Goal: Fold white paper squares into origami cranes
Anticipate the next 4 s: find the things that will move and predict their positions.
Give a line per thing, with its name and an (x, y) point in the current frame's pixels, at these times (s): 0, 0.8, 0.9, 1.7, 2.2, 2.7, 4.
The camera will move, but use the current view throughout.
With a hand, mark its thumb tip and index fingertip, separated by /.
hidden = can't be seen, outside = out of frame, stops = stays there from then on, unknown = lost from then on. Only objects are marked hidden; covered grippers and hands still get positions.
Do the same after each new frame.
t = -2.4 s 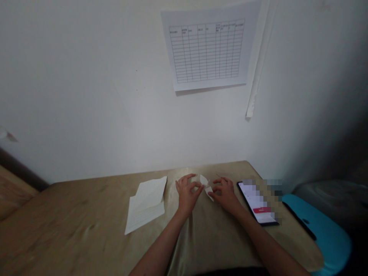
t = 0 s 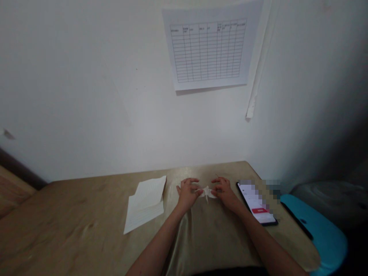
white origami crane: (207, 192) (207, 193) (207, 194) (206, 191) (206, 189) (230, 172) (233, 173)
right hand: (212, 192)/(213, 195) (212, 193)/(213, 195) (213, 194)/(213, 196) (213, 190)/(214, 193) (216, 187)/(216, 189) (241, 174)/(241, 175) (239, 178)/(238, 179)

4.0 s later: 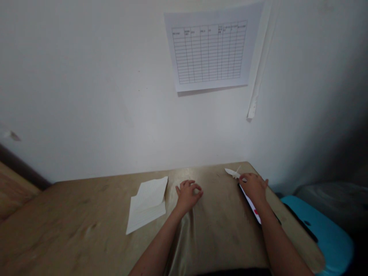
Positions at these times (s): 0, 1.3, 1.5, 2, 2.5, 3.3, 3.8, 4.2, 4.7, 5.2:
white paper square: (152, 193) (152, 193) (152, 193) (152, 193) (148, 194) (141, 196) (143, 192) (153, 184) (173, 175) (206, 192)
white paper square: hidden hidden hidden hidden hidden hidden hidden (166, 181) (153, 187) (153, 187)
left hand: (202, 193)/(201, 191) (201, 197)/(201, 191) (201, 199)/(203, 190) (202, 199)/(204, 188) (168, 184)/(165, 178) (154, 185)/(157, 186) (159, 183)/(158, 181) (165, 186)/(163, 181) (180, 180)/(179, 182) (207, 207)/(206, 205)
right hand: (241, 179)/(240, 179) (236, 177)/(235, 178) (220, 186)/(216, 184) (213, 195)/(210, 185) (214, 195)/(210, 185) (214, 195)/(210, 185) (215, 195)/(210, 185) (214, 195)/(210, 185) (215, 193)/(212, 185) (217, 189)/(212, 180)

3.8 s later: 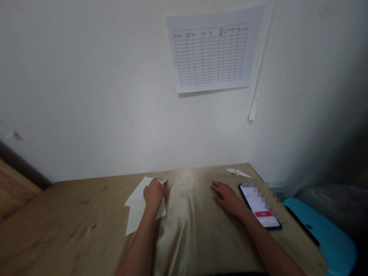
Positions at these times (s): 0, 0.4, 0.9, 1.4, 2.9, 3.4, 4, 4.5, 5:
white paper square: (143, 192) (153, 184) (173, 176) (206, 193) (207, 196) (207, 197) (207, 198) (209, 197) (207, 193)
white paper square: hidden (166, 182) (153, 188) stops
left hand: (159, 184)/(158, 182) (165, 187)/(163, 182) (180, 181)/(179, 183) (206, 209)/(206, 207) (198, 197)/(196, 185) (207, 200)/(206, 186) (203, 199)/(200, 185) (205, 210)/(209, 202) (203, 212)/(207, 202)
right hand: (215, 197)/(210, 187) (215, 197)/(210, 187) (215, 195)/(212, 187) (218, 190)/(213, 182) (218, 194)/(215, 184) (212, 197)/(208, 188) (215, 196)/(215, 183) (218, 196)/(212, 194) (214, 214)/(210, 198)

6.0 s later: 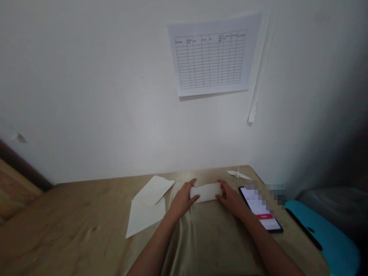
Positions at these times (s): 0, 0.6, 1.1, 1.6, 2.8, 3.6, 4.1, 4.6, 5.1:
left hand: (198, 197)/(196, 179) (199, 202)/(201, 195) (201, 202)/(203, 192) (201, 200)/(203, 192) (201, 201)/(203, 192) (200, 200)/(200, 194) (200, 200)/(199, 194) (206, 200)/(200, 193) (203, 203)/(199, 193)
right hand: (219, 196)/(217, 181) (218, 195)/(215, 193) (218, 195)/(216, 193) (218, 195)/(214, 192) (217, 196)/(212, 193) (217, 195)/(213, 192) (216, 195)/(214, 192) (211, 199)/(215, 193) (211, 200)/(215, 193)

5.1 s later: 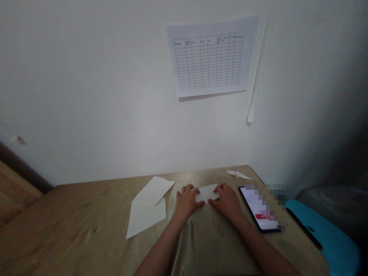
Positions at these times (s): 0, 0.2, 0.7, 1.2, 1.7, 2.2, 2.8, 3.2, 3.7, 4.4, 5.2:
left hand: (204, 203)/(199, 193) (201, 204)/(199, 193) (195, 208)/(198, 194) (192, 209)/(196, 194) (195, 209)/(197, 194) (208, 201)/(199, 191) (202, 202)/(198, 191) (198, 204)/(197, 193) (192, 206)/(196, 195) (205, 202)/(198, 193) (207, 201)/(198, 187)
right hand: (211, 200)/(215, 193) (213, 199)/(216, 193) (220, 197)/(215, 192) (226, 197)/(216, 193) (219, 196)/(216, 191) (211, 199)/(215, 188) (218, 199)/(214, 189) (222, 198)/(216, 190) (229, 197)/(217, 191) (215, 199)/(219, 193) (213, 200)/(218, 192)

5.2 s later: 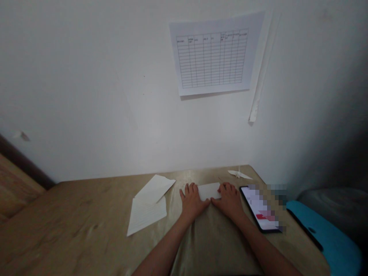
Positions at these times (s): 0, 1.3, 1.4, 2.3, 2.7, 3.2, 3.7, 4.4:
left hand: (208, 200)/(198, 185) (191, 205)/(196, 193) (191, 205)/(196, 193) (197, 203)/(195, 186) (196, 203)/(194, 185) (196, 203)/(195, 184) (196, 202)/(198, 183) (194, 189)/(198, 185)
right hand: (214, 199)/(219, 192) (229, 197)/(220, 190) (229, 197)/(220, 190) (223, 195)/(220, 187) (223, 195)/(220, 186) (223, 195)/(219, 184) (224, 197)/(217, 183) (220, 195)/(216, 192)

